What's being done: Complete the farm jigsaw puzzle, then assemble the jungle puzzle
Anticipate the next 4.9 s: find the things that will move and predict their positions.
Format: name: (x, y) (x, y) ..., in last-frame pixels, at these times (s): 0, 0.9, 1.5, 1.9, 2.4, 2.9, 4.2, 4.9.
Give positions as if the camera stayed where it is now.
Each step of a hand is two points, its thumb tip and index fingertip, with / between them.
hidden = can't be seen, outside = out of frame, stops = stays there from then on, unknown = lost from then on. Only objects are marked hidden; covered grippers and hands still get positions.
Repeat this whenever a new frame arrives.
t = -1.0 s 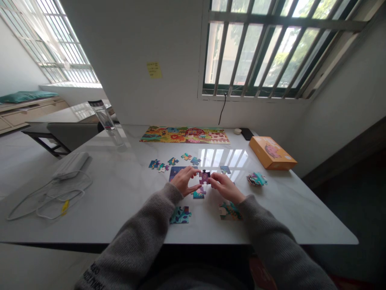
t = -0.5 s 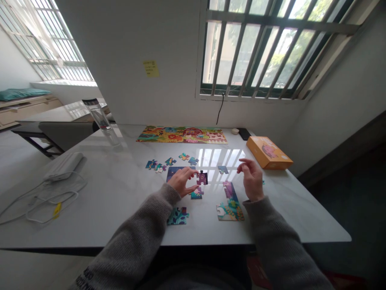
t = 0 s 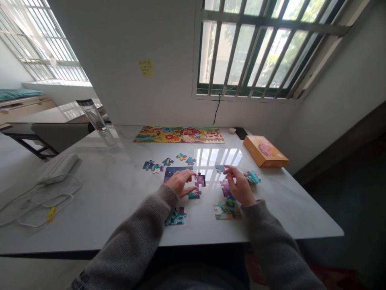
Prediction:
purple jigsaw piece: (200, 180) (221, 176) stops
left hand: (195, 187)/(196, 176) (220, 180)/(218, 172) (220, 180)/(218, 172) (215, 177)/(223, 173) (217, 181)/(223, 180) (216, 174)/(222, 169) (218, 170)/(224, 172) (217, 172)/(223, 172)
right hand: (228, 174)/(223, 168) (226, 191)/(223, 186) (227, 191)/(220, 182) stops

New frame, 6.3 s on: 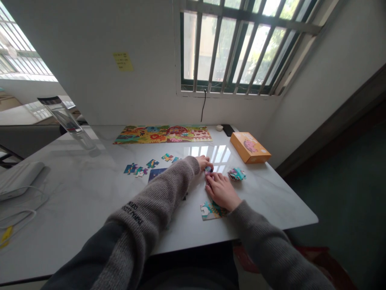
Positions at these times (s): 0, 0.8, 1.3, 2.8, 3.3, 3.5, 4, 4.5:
teal, white and purple jigsaw piece: (141, 172) (141, 172) hidden (140, 171) (138, 172) (136, 172) (161, 176) (186, 186)
left hand: (205, 169)/(211, 170) (202, 171)/(210, 168) (165, 168)/(170, 165) (144, 175)/(145, 169) (142, 176)/(142, 168) (140, 174)/(142, 170) (168, 176)/(167, 174) (192, 183)/(189, 183)
right hand: (206, 186)/(205, 177) (206, 189)/(206, 175) (210, 183)/(207, 173) (210, 182)/(207, 174) (210, 183)/(206, 173) (210, 183)/(206, 174) (209, 183)/(205, 174) (192, 182)/(194, 188)

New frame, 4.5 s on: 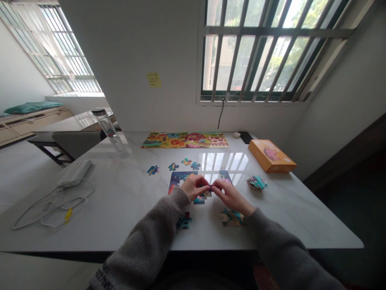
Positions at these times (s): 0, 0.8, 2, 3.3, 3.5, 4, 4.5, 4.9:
teal, white and purple jigsaw piece: (207, 189) (210, 200) (217, 219) stops
left hand: (211, 188)/(208, 187) (208, 207)/(210, 200) (212, 225)/(215, 221) (211, 227)/(214, 213) (214, 227)/(216, 216) (217, 227)/(220, 220) (177, 187)/(179, 187) (171, 189)/(173, 189)
right hand: (212, 186)/(214, 193) (218, 190)/(218, 195) (225, 206)/(220, 207) (225, 206)/(220, 207) (225, 207)/(221, 207) (222, 212)/(218, 209) stops

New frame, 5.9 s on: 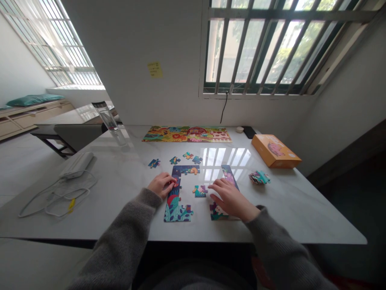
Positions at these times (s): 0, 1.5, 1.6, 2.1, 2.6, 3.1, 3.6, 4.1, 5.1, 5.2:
teal and pink jigsaw piece: (201, 191) (204, 208) (204, 210) stops
left hand: (173, 183)/(176, 184) (174, 183)/(177, 183) (177, 186)/(180, 185) (202, 222)/(204, 209) (203, 220)/(206, 211) (196, 214)/(200, 203) (190, 218)/(188, 206) (188, 219)/(187, 206) (173, 218)/(177, 199) (173, 218)/(177, 199)
right hand: (212, 195)/(207, 190) (206, 202)/(205, 204) (206, 202)/(206, 205) (221, 211)/(215, 211) (219, 223)/(210, 213) (219, 223)/(211, 214) (219, 223)/(211, 215) (219, 223)/(211, 215) (202, 181)/(196, 174) (202, 181)/(196, 174)

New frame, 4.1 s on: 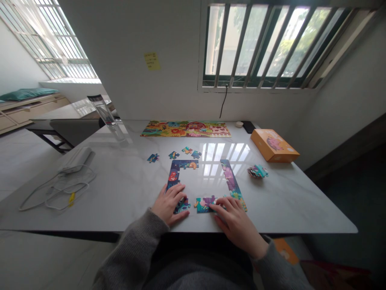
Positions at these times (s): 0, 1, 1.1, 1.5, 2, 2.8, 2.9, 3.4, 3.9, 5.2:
left hand: (187, 211)/(186, 200) (173, 211)/(176, 193) (173, 211)/(176, 193) (173, 211)/(176, 193) (165, 196)/(171, 188) (167, 197)/(171, 190) (167, 197)/(171, 190) (167, 197)/(171, 190) (173, 212)/(177, 195) (158, 177)/(157, 165)
right hand: (217, 215)/(210, 207) (201, 175)/(195, 169) (201, 175)/(195, 169) (203, 176)/(197, 169) (226, 184)/(220, 180) (234, 201)/(229, 195) (233, 203)/(228, 197) (229, 210)/(226, 200) (217, 198)/(211, 185) (198, 176)/(191, 163)

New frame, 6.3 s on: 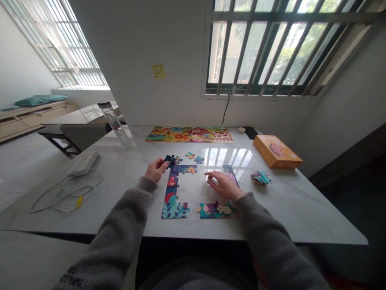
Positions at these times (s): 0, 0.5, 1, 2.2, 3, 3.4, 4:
dark blue jigsaw piece: (169, 161) (199, 175) (202, 179) (198, 184) (202, 188) (205, 172) (201, 169)
left hand: (170, 162)/(167, 165) (202, 178)/(200, 179) (200, 181)/(196, 182) (200, 176)/(197, 174) (191, 176)/(195, 174) (192, 181)/(197, 175) (192, 177)/(196, 174)
right hand: (209, 181)/(204, 176) (207, 177)/(207, 178) (207, 176)/(210, 181) (204, 181)/(207, 185) (204, 195)/(197, 187) (209, 179)/(201, 169) (202, 172)/(197, 169)

